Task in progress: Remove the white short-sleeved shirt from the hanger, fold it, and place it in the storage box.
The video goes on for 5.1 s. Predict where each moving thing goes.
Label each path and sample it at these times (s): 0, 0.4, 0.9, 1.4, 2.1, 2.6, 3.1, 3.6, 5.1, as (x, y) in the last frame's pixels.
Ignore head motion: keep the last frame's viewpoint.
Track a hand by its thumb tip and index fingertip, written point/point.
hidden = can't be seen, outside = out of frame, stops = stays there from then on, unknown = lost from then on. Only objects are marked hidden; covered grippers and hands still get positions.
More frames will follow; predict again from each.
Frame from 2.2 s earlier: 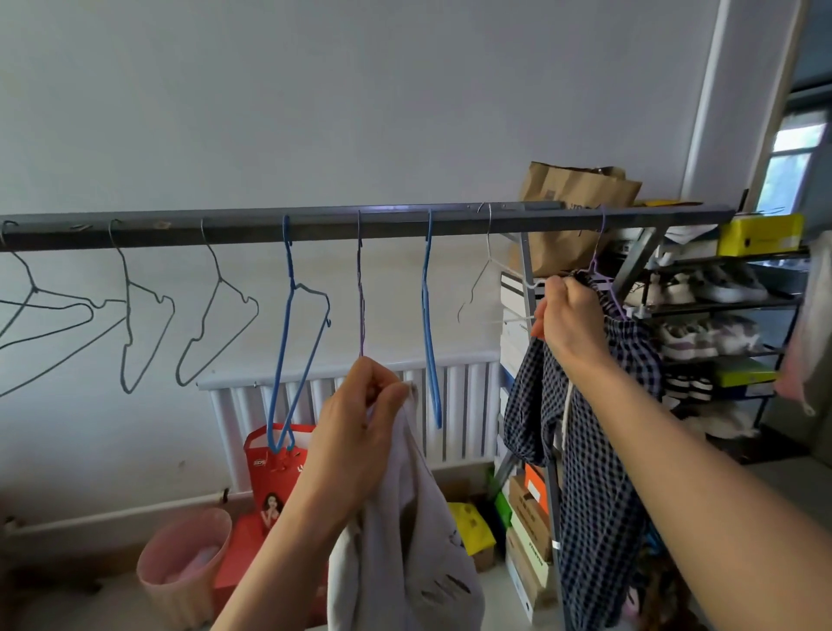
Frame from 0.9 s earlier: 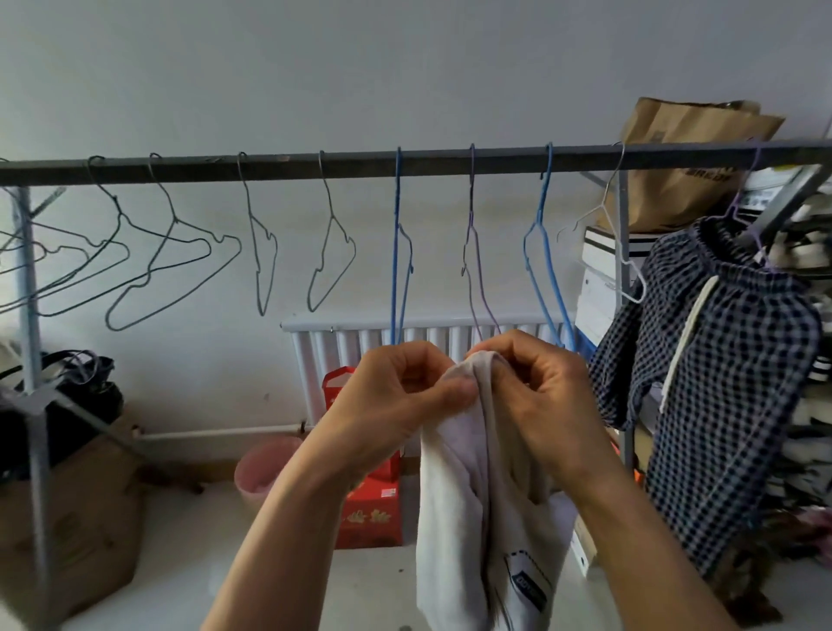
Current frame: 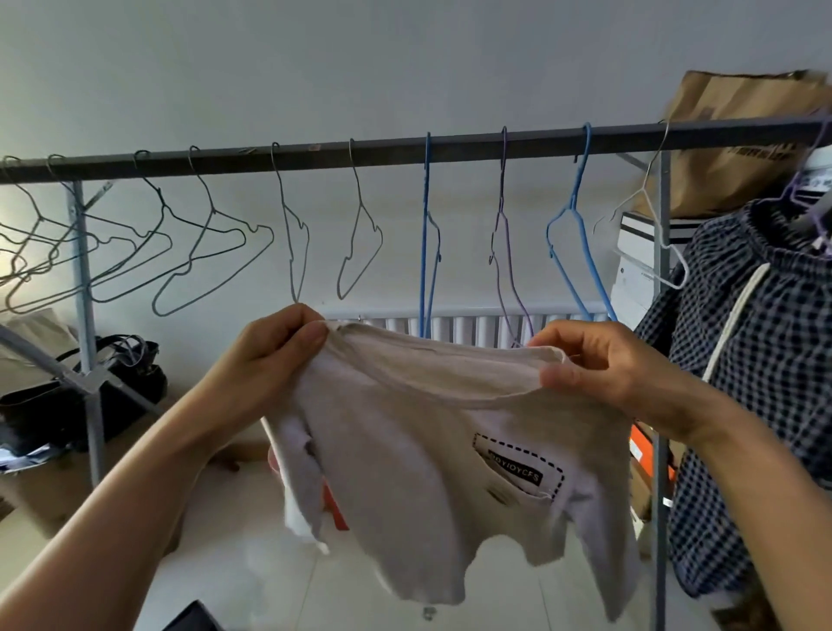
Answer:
white shirt: (442, 462) (411, 497) (455, 526) (465, 556) (407, 516) (402, 481) (416, 478) (386, 483) outside
left hand: (332, 325)/(325, 355) (338, 339)/(339, 361) (412, 372)/(415, 395) (429, 367)/(469, 384) (498, 364)/(437, 371) (435, 343)/(392, 359) (453, 266)/(403, 320) (395, 245)/(392, 256) (207, 550)/(248, 542)
right hand: (531, 377)/(526, 377) (544, 356)/(542, 384) (458, 365)/(459, 395) (440, 386)/(438, 382) (479, 420)/(470, 423) (495, 382)/(479, 418) (436, 362)/(431, 362) (422, 394)/(411, 399) (310, 430)/(293, 433)

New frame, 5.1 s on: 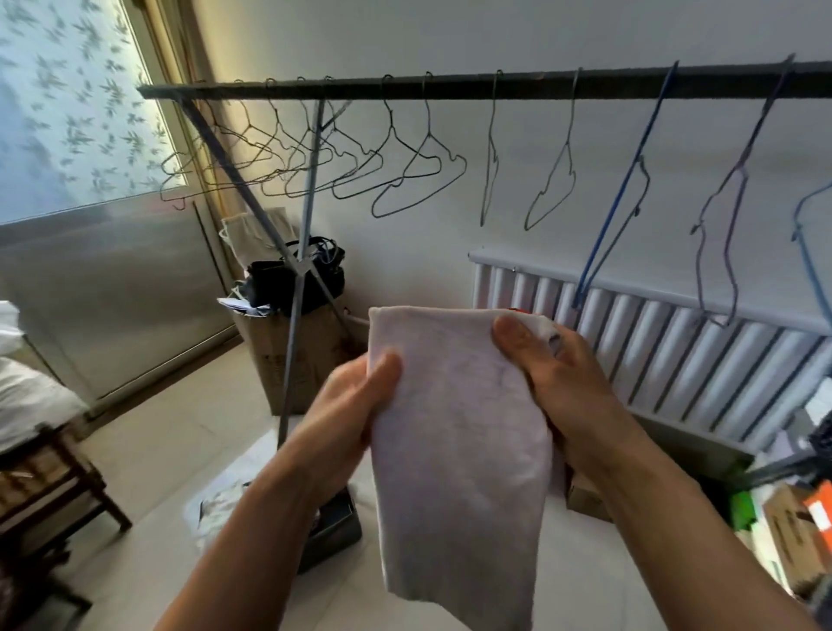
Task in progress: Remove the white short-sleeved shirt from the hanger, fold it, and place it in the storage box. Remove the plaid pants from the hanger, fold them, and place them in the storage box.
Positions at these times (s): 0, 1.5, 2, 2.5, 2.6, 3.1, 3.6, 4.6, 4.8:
white shirt: (460, 455) (97, 360) (145, 341) (184, 357) (190, 363) (233, 469) (259, 492) (253, 471) (253, 471)
left hand: (422, 364)/(434, 382) (89, 333)/(106, 341) (128, 335)/(150, 352) (163, 368)/(158, 358) (172, 376)/(171, 368) (221, 488)/(223, 473) (268, 515)/(263, 509) (210, 402)/(217, 403) (203, 383)/(212, 383)
right hand: (501, 316)/(480, 320) (162, 348)/(168, 331) (183, 316)/(184, 327) (205, 359)/(204, 362) (210, 372)/(208, 367) (247, 465)/(256, 463) (275, 474)/(274, 469) (239, 403)/(234, 401) (241, 386)/(234, 382)

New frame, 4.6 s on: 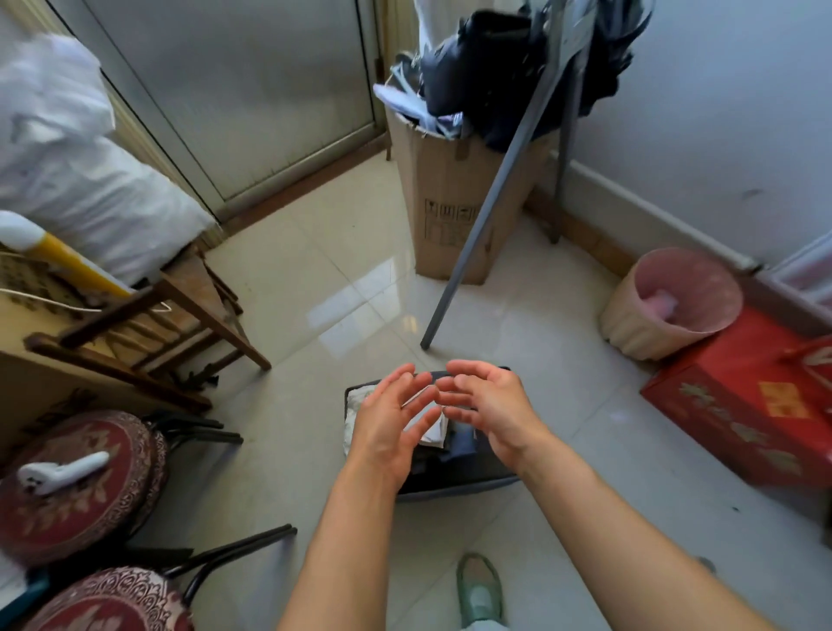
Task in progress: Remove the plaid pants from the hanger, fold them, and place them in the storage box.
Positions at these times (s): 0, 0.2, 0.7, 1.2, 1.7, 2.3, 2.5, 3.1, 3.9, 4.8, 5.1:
left hand: (412, 375)/(417, 368) (430, 388)/(440, 375) outside unknown
right hand: (459, 381)/(447, 368) (512, 410)/(495, 395) unknown

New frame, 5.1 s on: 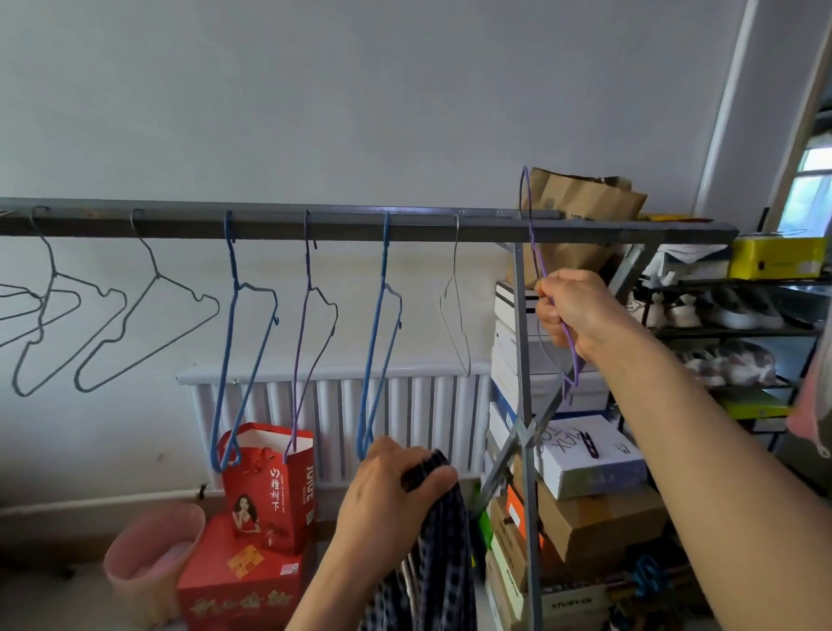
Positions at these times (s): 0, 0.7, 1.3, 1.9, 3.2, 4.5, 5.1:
plaid pants: (429, 559) outside outside (345, 621) outside outside outside
purple hanger: (549, 299) (528, 334) stops
left hand: (452, 463)/(435, 491) (428, 436)/(460, 471) (332, 543)/(334, 549) (276, 490)/(250, 468) (233, 505)/(238, 480) outside/(236, 595) (153, 547)/(206, 534)
right hand: (546, 293)/(533, 299) (415, 499)/(423, 457) (501, 408)/(479, 445) (380, 497)/(384, 469) (252, 509)/(273, 499) (368, 434)/(306, 461) (389, 444)/(307, 488)

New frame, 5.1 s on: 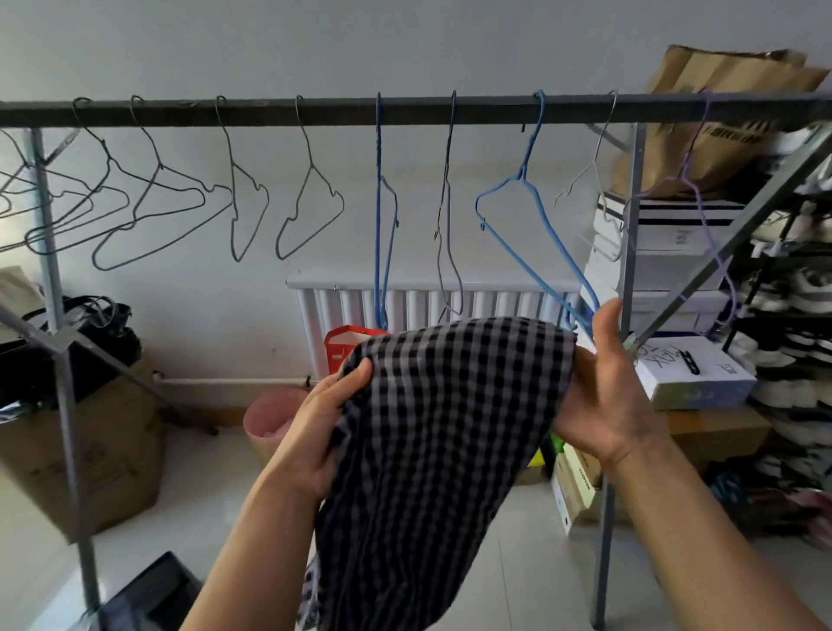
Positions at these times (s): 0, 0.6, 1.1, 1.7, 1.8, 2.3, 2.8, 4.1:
plaid pants: (429, 455) (444, 462) (436, 461) (448, 447) (440, 438) (447, 465) (390, 444) (430, 439)
left hand: (378, 364)/(401, 367) (346, 382)/(360, 371) (342, 346)/(313, 325) (348, 389)/(343, 383) (357, 380)/(349, 378) (348, 344)/(364, 351) (327, 312)/(352, 331) (358, 363)/(305, 346)
right hand: (581, 293)/(494, 333) (511, 360)/(500, 345) (519, 348)/(527, 331) (534, 350)/(530, 356) (539, 336)/(533, 344) (550, 317)/(512, 338) (459, 430)/(446, 416) (500, 359)/(510, 341)

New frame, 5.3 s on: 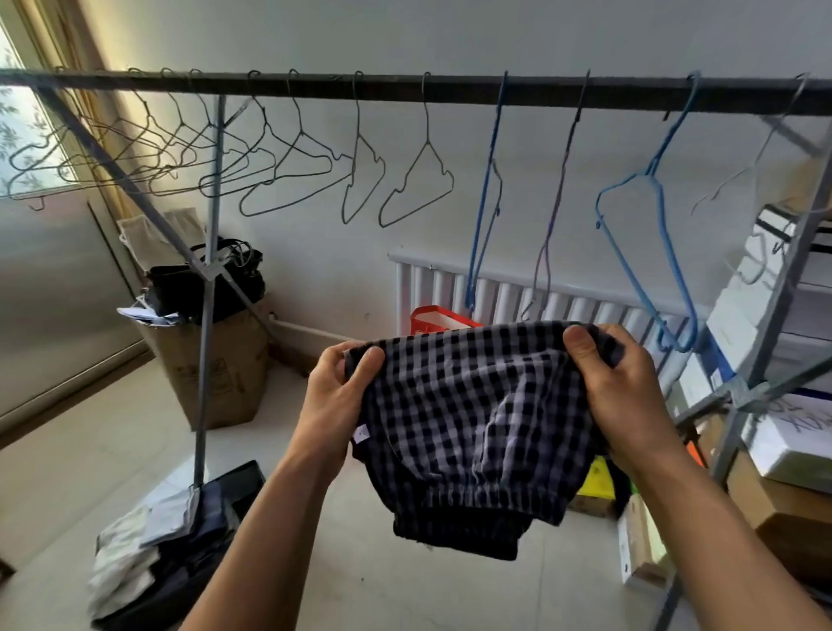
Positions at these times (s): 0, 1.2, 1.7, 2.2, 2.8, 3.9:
plaid pants: (474, 429) (115, 390) (59, 384) (86, 337) (95, 375) (155, 525)
left hand: (378, 354)/(368, 348) (80, 356)/(118, 361) (28, 353)/(46, 360) outside/(62, 353) (49, 385)/(46, 382) (117, 558)/(112, 548)
right hand: (560, 323)/(556, 343) (126, 330)/(178, 339) (65, 344)/(74, 372) (109, 324)/(112, 332) (121, 362)/(130, 373) (180, 518)/(207, 495)

